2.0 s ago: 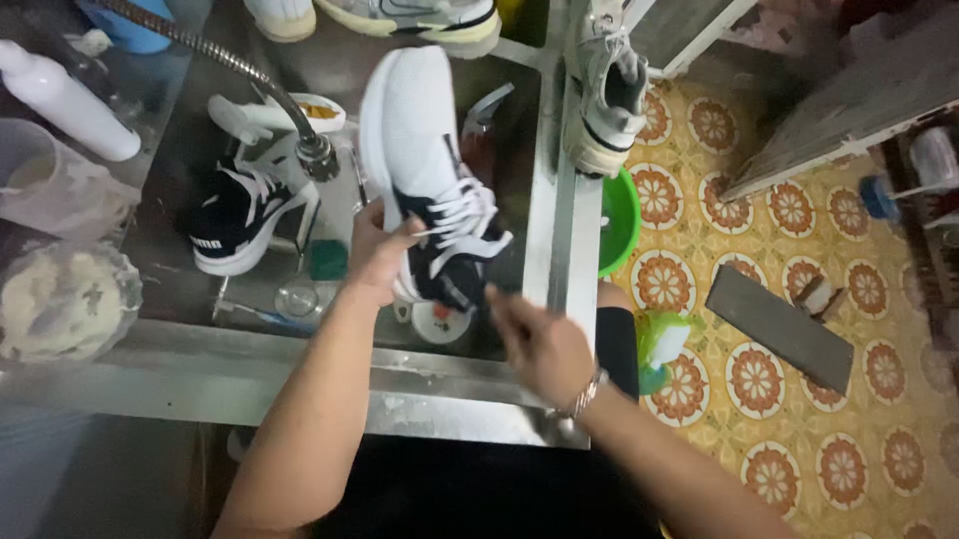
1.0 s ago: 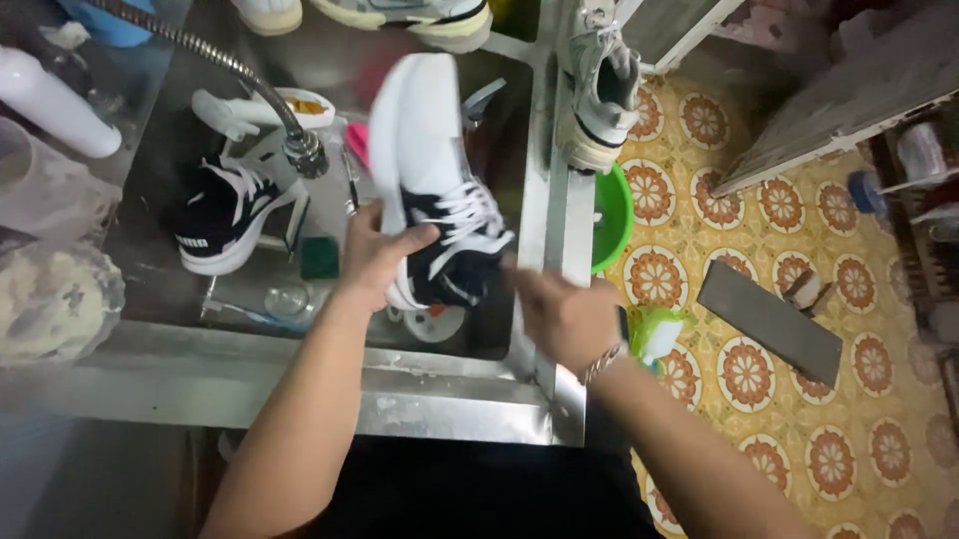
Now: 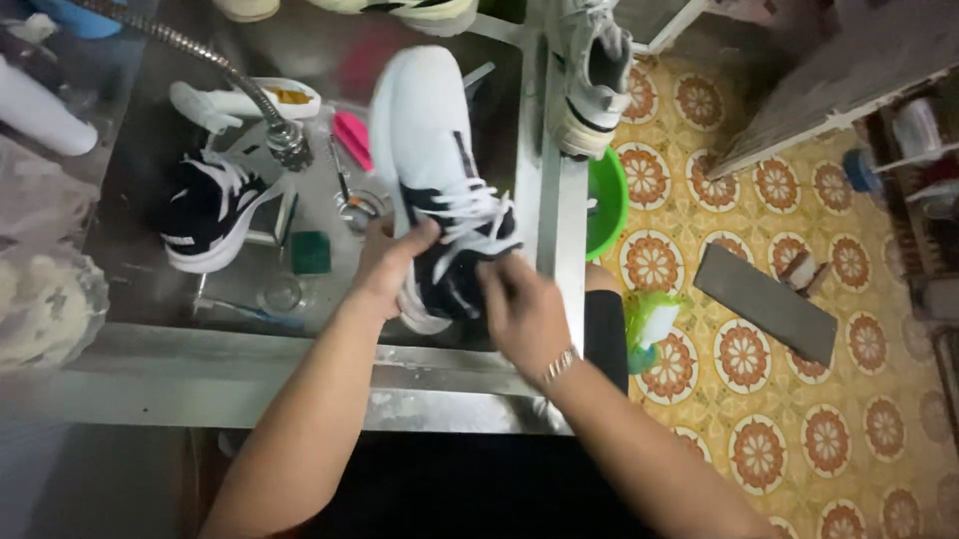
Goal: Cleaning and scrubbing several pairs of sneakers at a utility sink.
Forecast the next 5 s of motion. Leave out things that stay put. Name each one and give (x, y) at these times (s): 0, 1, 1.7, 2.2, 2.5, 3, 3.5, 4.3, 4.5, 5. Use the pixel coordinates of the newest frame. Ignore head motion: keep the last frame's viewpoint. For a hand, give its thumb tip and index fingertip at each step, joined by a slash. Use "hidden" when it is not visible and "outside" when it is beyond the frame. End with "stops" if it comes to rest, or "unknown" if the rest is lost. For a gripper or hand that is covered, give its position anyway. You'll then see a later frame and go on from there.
black and white Puma sneaker: (439, 189) (461, 193) (442, 177) (436, 193) (406, 161) (403, 178) (403, 219) (378, 198) (383, 193) (375, 199)
black scrubbing brush: (479, 279) (499, 274) (474, 270) (466, 298) (512, 250) hidden hidden (442, 281) stops
flexible metal faucet with spray head: (286, 142) (286, 142) (286, 142) (286, 142) (286, 142) (286, 142) (286, 142) (313, 59) (310, 58) (296, 89)
left hand: (433, 228)/(436, 219) (450, 228)/(446, 217) (449, 216)/(430, 193) (437, 223)/(421, 204) (417, 204)/(396, 185) (361, 197)/(381, 189) (372, 191)/(396, 216) (321, 76)/(316, 50) (322, 77)/(317, 53) (321, 84)/(313, 77)
right hand: (486, 273)/(493, 281) (503, 267)/(508, 279) (500, 297)/(490, 299) (492, 322)/(481, 324) (554, 277)/(545, 279) (454, 279)/(450, 277) (423, 172)/(396, 194) (388, 161)/(381, 164) (388, 154)/(381, 160) (371, 162)/(367, 163)

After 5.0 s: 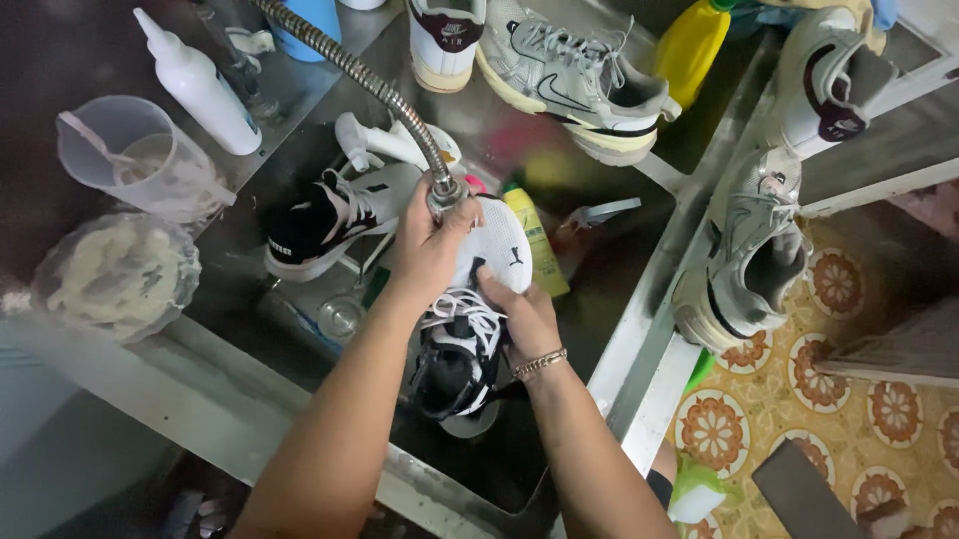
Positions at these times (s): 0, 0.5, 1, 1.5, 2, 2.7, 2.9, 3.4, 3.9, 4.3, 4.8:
black and white Puma sneaker: (470, 307) (459, 331) (460, 335) (457, 335) (455, 324) (447, 315) (450, 306) (469, 274) (476, 253) stops
left hand: (472, 203)/(466, 185) (462, 207)/(467, 183) (458, 210)/(473, 184) (461, 211)/(475, 174) (459, 214)/(470, 164) (462, 215)/(471, 160) (461, 214)/(471, 158) (462, 213)/(472, 158) (453, 208)/(473, 162) stops
right hand: (483, 274)/(477, 266) (470, 290)/(464, 278) (466, 291)/(460, 285) (462, 292)/(457, 286) (455, 282)/(456, 281) (449, 274)/(450, 263) (460, 268)/(459, 255) (485, 241)/(484, 235) (493, 221)/(501, 217) stops

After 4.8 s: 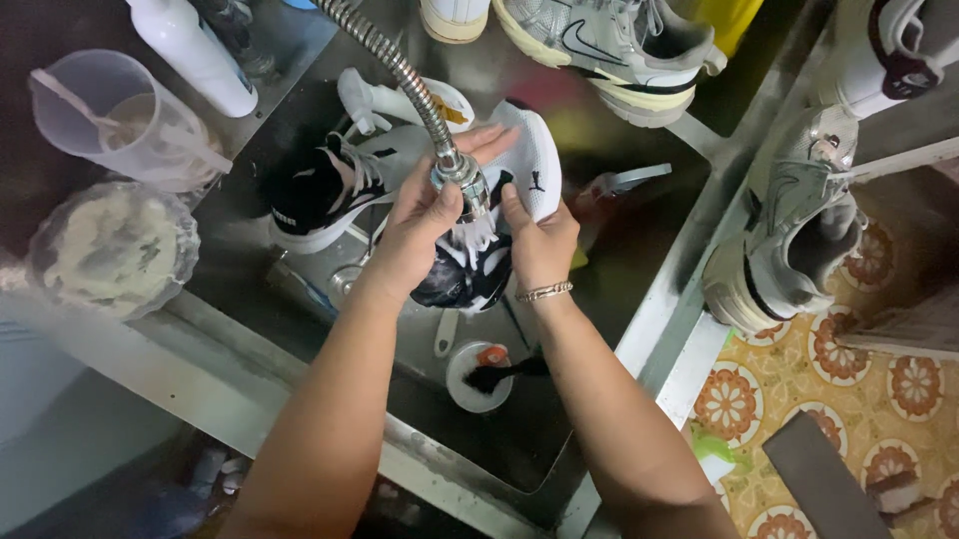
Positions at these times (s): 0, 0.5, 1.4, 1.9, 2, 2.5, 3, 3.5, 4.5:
black and white Puma sneaker: (490, 222) (503, 211) (543, 186) (553, 183) (554, 183) (557, 188) (588, 190) (553, 264) (552, 208)
flexible metal faucet with spray head: (454, 171) (455, 170) (456, 169) (457, 168) (456, 168) (458, 169) (455, 172) (427, 177) (413, 170)
left hand: (454, 187)/(491, 129) (455, 186)/(491, 131) (458, 179)/(490, 129) (462, 181)/(488, 131) (462, 181)/(489, 134) (459, 177)/(490, 130) (410, 148)/(470, 143) (415, 160)/(443, 166) (448, 167)/(441, 176)
right hand: (508, 189)/(515, 188) (527, 180)/(530, 188) (577, 162)/(577, 167) (592, 157)/(592, 160) (594, 157)/(594, 159) (599, 166)/(597, 165) (622, 187)/(638, 181) (593, 261)/(619, 244) (583, 197)/(598, 193)

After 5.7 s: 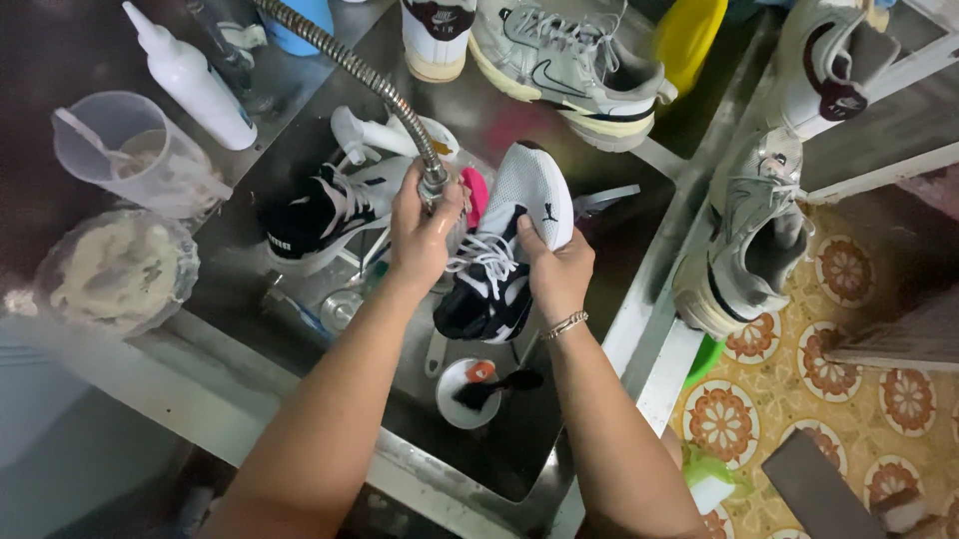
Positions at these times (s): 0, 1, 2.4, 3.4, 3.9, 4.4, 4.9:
black and white Puma sneaker: (505, 252) (437, 318) (451, 287) (457, 263) (458, 247) (479, 240) (474, 232)
flexible metal faucet with spray head: (436, 181) (449, 176) (450, 190) (439, 197) (415, 195) stops
left hand: (456, 185)/(452, 172) (431, 168)/(456, 154) (421, 175)/(433, 176) (412, 172)/(434, 181) (388, 194)/(397, 191) (464, 282)/(442, 254) (468, 248)/(427, 251)
right hand: (523, 220)/(531, 228) (456, 254)/(434, 275) (457, 252)/(454, 245) (469, 231)/(470, 220) (474, 218)/(480, 213) (503, 214)/(505, 220) (508, 206)/(511, 203)

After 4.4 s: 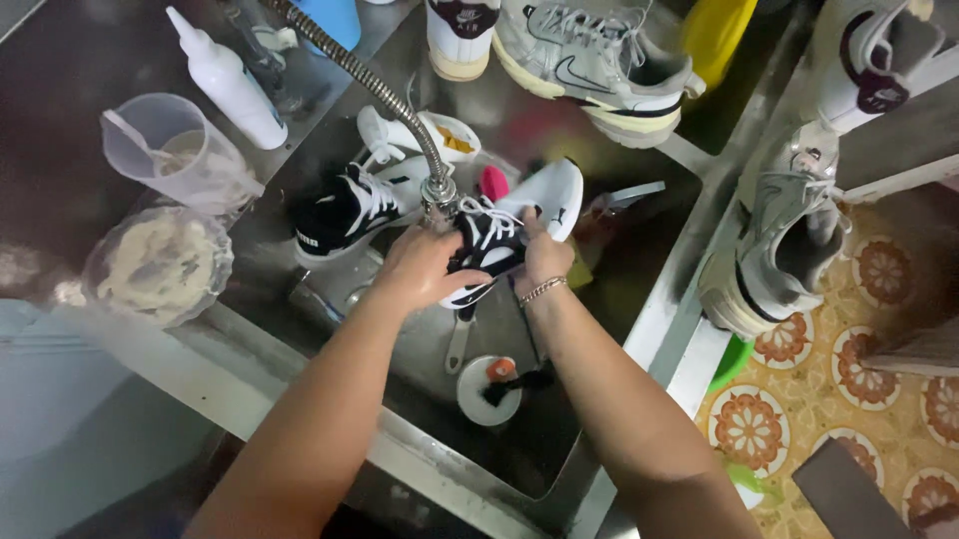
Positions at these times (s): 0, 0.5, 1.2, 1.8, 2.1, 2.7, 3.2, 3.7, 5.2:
black and white Puma sneaker: (502, 237) (497, 229) (491, 215) (467, 234) (470, 238) (470, 237) (467, 231) stops
left hand: (488, 278)/(466, 250) (491, 244)/(450, 248) (479, 244)/(480, 226) (458, 208)/(460, 212) (468, 212)/(467, 213) (473, 212)/(461, 204) (439, 204)/(454, 213) (433, 204)/(448, 213) (438, 213)/(450, 219)
right hand: (526, 212)/(528, 218) (531, 204)/(534, 201) (505, 203)/(524, 195) (456, 240)/(469, 225) (458, 246)/(462, 240) (458, 247)/(459, 241) (462, 241)/(461, 230) (460, 249)/(469, 231) (456, 243)/(480, 226)

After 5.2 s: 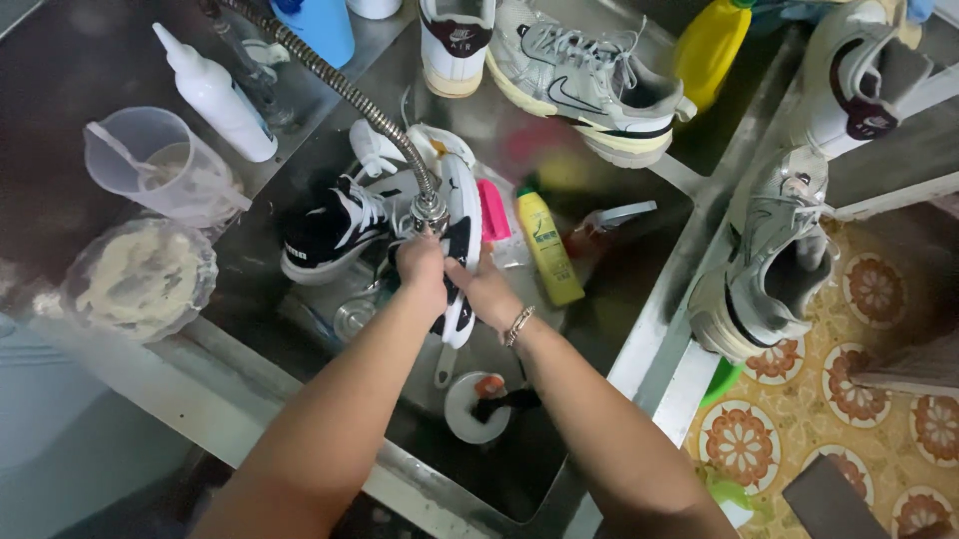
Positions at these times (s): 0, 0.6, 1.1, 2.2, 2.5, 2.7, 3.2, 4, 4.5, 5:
black and white Puma sneaker: (456, 249) (476, 242) (479, 236) (476, 239) (475, 249) (472, 261) (458, 295) (434, 312) stops
left hand: (431, 227)/(443, 233) (480, 249)/(472, 224) (472, 218)/(461, 222) (471, 213)/(454, 213) (486, 243)/(460, 239) (489, 264)/(466, 263) (451, 285)/(438, 293) (431, 230)/(421, 223) (424, 230)/(422, 217) (425, 227)/(414, 226)
right hand: (447, 259)/(473, 242) (489, 234)/(475, 236) (489, 232)/(476, 235) (483, 238)/(467, 247) (489, 244)/(473, 247) (486, 233)/(469, 244) (451, 267)/(445, 265) (454, 259)/(423, 284) (428, 287)/(426, 276) (431, 294)/(428, 293)

